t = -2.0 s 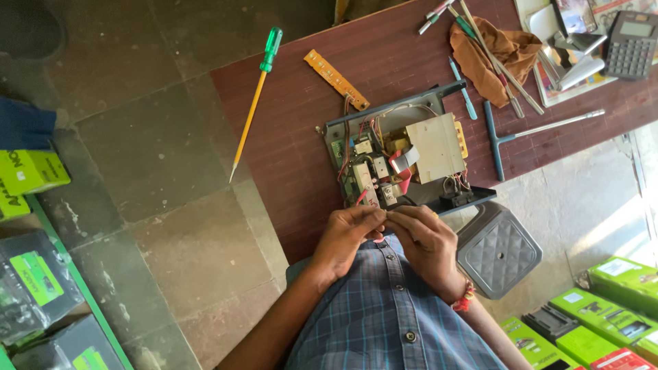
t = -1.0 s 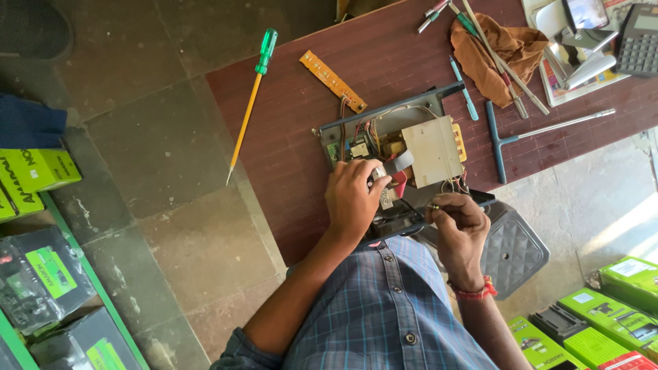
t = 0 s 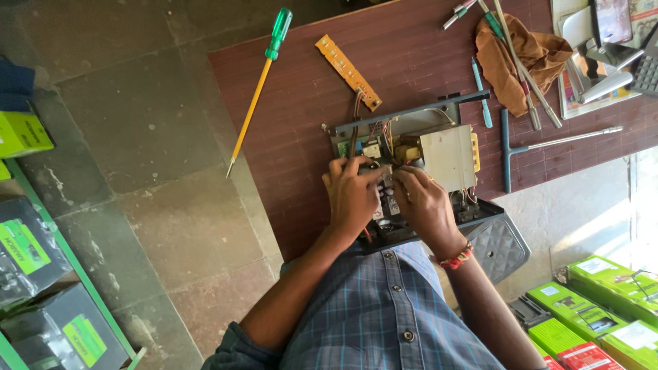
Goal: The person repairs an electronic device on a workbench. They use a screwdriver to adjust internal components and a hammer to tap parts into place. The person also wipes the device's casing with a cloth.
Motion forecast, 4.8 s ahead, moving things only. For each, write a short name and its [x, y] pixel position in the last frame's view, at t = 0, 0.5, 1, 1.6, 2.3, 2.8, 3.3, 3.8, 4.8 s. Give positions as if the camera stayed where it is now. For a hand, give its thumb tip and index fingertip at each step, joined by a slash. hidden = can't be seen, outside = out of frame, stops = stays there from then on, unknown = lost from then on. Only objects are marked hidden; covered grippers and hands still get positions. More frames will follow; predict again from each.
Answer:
left hand: [374, 182]/[387, 168] [383, 173]/[381, 166] [384, 178]/[380, 168] [386, 174]/[379, 166] [383, 176]/[380, 168] [380, 173]/[377, 168] [381, 175]/[378, 168] [385, 175]/[378, 168] [385, 180]/[380, 170]
right hand: [394, 183]/[396, 173] [395, 186]/[396, 178] [393, 186]/[394, 179] [390, 191]/[389, 181] [438, 185]/[437, 170] [407, 162]/[406, 162] [390, 177]/[410, 157] [392, 178]/[415, 159] [394, 179]/[415, 160]

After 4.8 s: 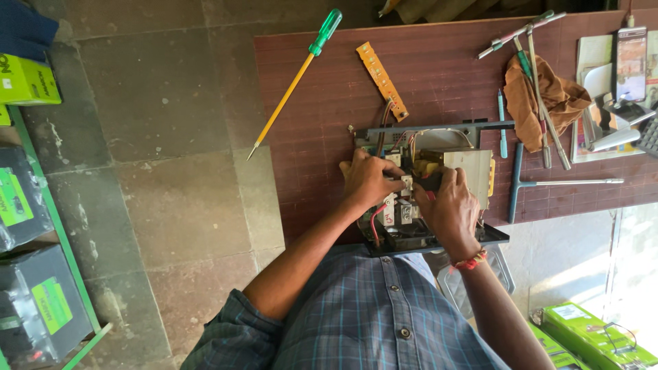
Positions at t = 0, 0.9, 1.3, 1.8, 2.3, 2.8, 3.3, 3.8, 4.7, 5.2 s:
small metal bolt: hidden hidden hidden [451, 184] [431, 206] [426, 215] hidden hidden hidden hidden
left hand: [405, 187]/[401, 177] [412, 185]/[403, 174] [411, 184]/[406, 174] [410, 186]/[406, 174] [410, 186]/[407, 173] [412, 184]/[410, 171] [414, 183]/[411, 170] [414, 178]/[413, 166] [418, 181]/[414, 168] [422, 180]/[414, 168]
right hand: [416, 187]/[440, 173] [415, 183]/[445, 174] [415, 181]/[444, 172] [451, 199]/[448, 181] [447, 217]/[440, 208] [435, 210]/[429, 209] [429, 193]/[419, 179] [420, 182]/[422, 170] [423, 188]/[413, 182] [420, 189]/[416, 180]

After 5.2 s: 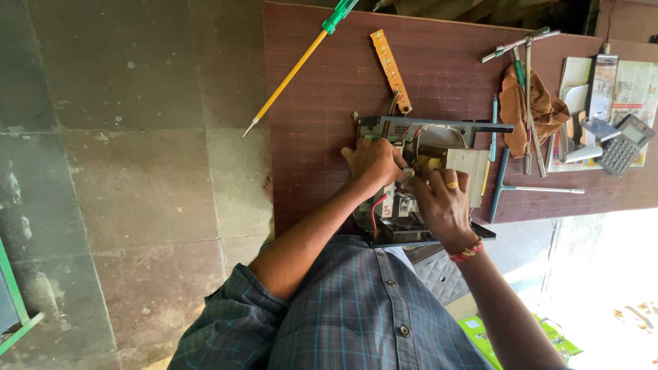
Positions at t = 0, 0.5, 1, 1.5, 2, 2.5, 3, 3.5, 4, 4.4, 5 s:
left hand: [410, 179]/[402, 167] [408, 178]/[403, 167] [407, 178]/[405, 168] [407, 177]/[405, 167] [405, 179]/[405, 167] [406, 178]/[407, 167] [406, 176]/[407, 168] [416, 183]/[397, 150] [410, 179]/[403, 161] [412, 179]/[415, 168] [416, 176]/[417, 165]
right hand: [413, 188]/[412, 180] [417, 187]/[413, 181] [415, 183]/[413, 180] [417, 184]/[411, 179] [414, 183]/[418, 183] [416, 185]/[414, 181] [410, 184]/[417, 183] [371, 112]/[378, 112] [363, 96]/[364, 93] [430, 164]/[427, 155] [430, 173]/[424, 169]

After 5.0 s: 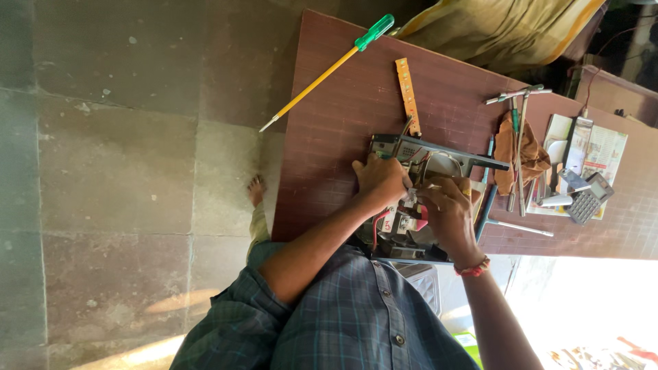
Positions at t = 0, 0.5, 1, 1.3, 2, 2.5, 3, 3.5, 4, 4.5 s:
T-handle socket wrench with green grip: [513, 145] [513, 145] [513, 145] [513, 145] [513, 145] [513, 145] [513, 145] [513, 145] [493, 135] [498, 155]
silver T-handle socket wrench: [519, 153] [519, 153] [519, 153] [519, 153] [519, 153] [519, 153] [519, 153] [519, 153] [512, 149] [530, 182]
flat black transformer lead with metal lug: hidden hidden hidden hidden hidden hidden hidden [448, 215] [460, 226] [460, 226]
left hand: [407, 198]/[409, 188] [407, 197]/[409, 187] [403, 193]/[409, 185] [402, 191]/[409, 185] [403, 193]/[406, 185] [401, 192]/[407, 185] [397, 197]/[401, 184] [397, 200]/[396, 188] [388, 201]/[385, 187] [390, 188]/[382, 172]
right hand: [424, 196]/[419, 191] [421, 195]/[417, 192] [416, 194]/[420, 191] [418, 198]/[415, 194] [412, 198]/[412, 189] [413, 198]/[415, 194] [409, 198]/[407, 182] [481, 185]/[479, 184] [500, 175]/[503, 167] [496, 197]/[492, 197]

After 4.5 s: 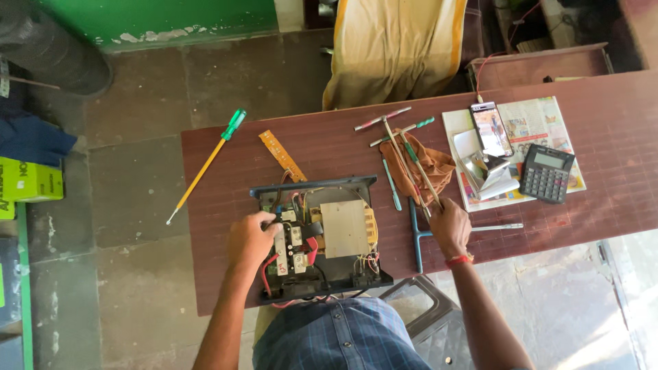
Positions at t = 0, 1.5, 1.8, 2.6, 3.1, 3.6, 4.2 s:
T-handle socket wrench with green grip: [418, 164] [475, 206] [407, 263] [344, 244] [338, 237] [330, 231] [333, 234]
left hand: [280, 225]/[273, 216] [255, 237]/[257, 230] [281, 235]/[287, 225] [310, 243]/[317, 232] [309, 238]/[318, 229] [313, 243]/[321, 231] [308, 244]/[323, 231]
right hand: [436, 203]/[438, 204] [444, 256]/[453, 246] [364, 264]/[361, 258] [328, 250]/[312, 241] [301, 255]/[292, 236] [298, 247]/[303, 212] [305, 225]/[336, 211]

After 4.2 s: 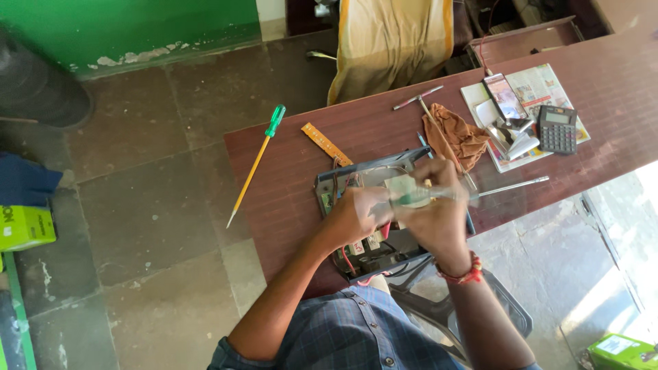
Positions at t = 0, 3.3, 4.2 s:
T-handle socket wrench with green grip: [405, 200] hidden [345, 204]
left hand: [388, 213]/[398, 199] [322, 194]/[316, 174] [370, 172]/[360, 145]

